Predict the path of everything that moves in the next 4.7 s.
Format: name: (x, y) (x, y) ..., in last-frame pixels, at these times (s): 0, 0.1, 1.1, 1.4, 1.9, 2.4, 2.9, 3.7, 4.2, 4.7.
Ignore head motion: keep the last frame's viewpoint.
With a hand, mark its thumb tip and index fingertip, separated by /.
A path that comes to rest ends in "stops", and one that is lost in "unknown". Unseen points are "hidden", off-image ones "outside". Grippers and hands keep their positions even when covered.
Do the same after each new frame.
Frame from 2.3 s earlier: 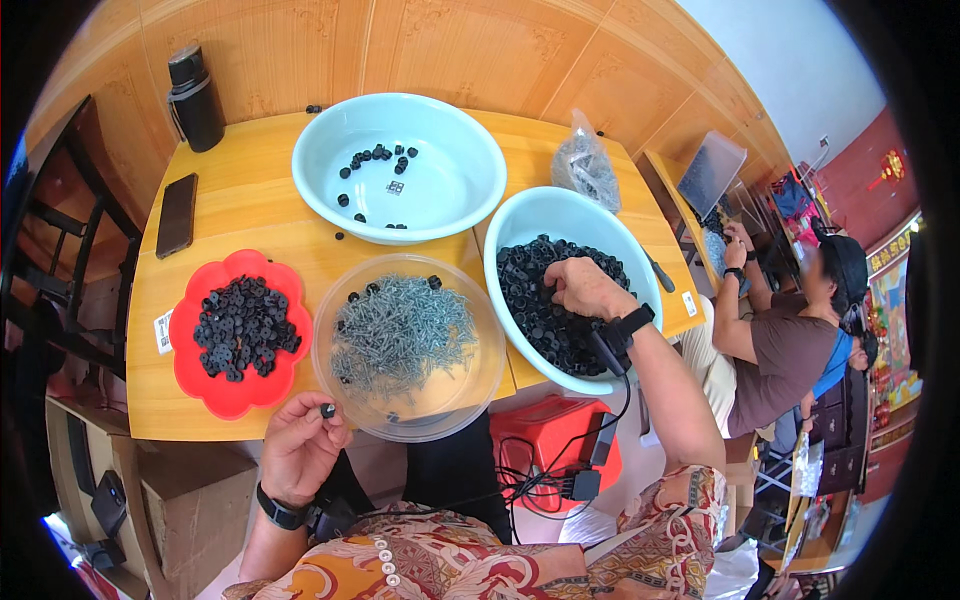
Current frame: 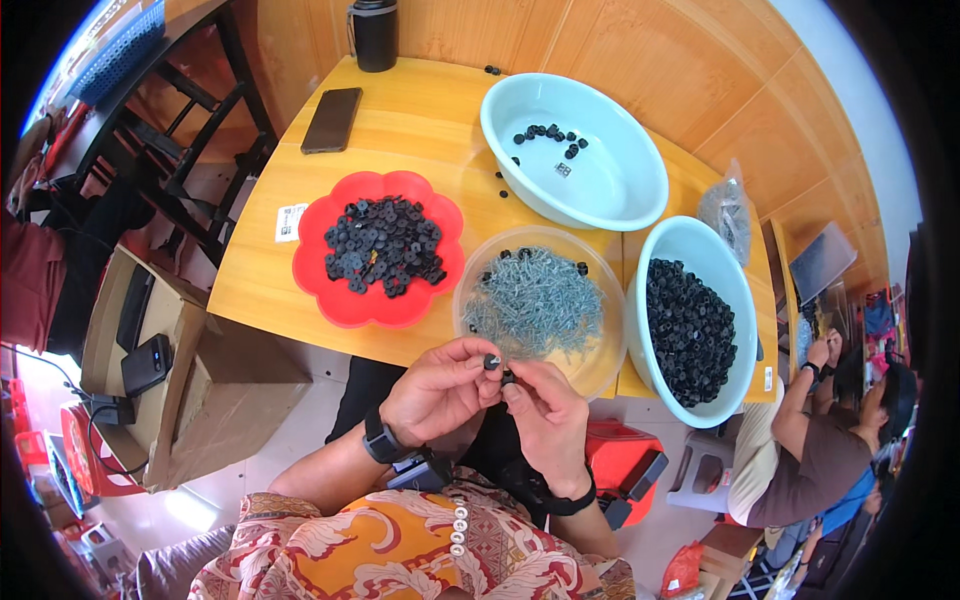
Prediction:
small black disc with metal pin: (490, 361) (490, 362) (495, 374) stops
left hand: (472, 360)/(491, 351) (472, 361)/(492, 348) (481, 379)/(491, 363) (486, 384)/(493, 364) (493, 392)/(492, 370) (494, 396)/(497, 379) stops
right hand: (508, 390)/(513, 362) (509, 388)/(512, 362) (535, 385)/(521, 361) unknown

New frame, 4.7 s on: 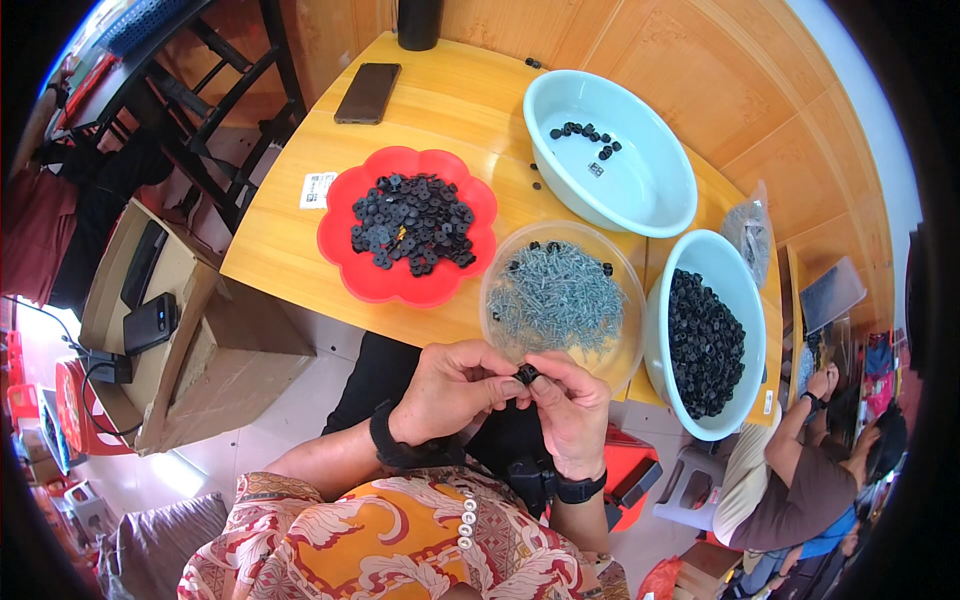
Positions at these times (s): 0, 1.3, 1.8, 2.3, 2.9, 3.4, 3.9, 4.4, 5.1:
left hand: (515, 385)/(518, 373) (520, 387)/(511, 382) (522, 392)/(524, 370) (518, 388)/(523, 375) (515, 389)/(520, 375) (515, 387)/(515, 369) (510, 376)/(509, 359) (513, 381)/(512, 364) (508, 361)/(521, 348)

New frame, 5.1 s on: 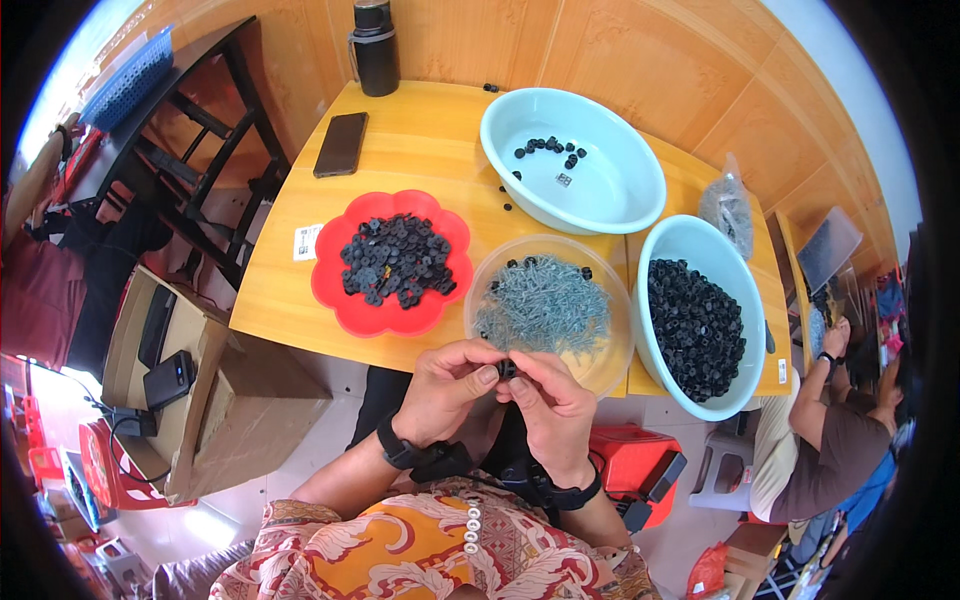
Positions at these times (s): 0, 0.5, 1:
right hand: (515, 385)/(515, 354) (508, 384)/(505, 362) (537, 357)/(520, 348)

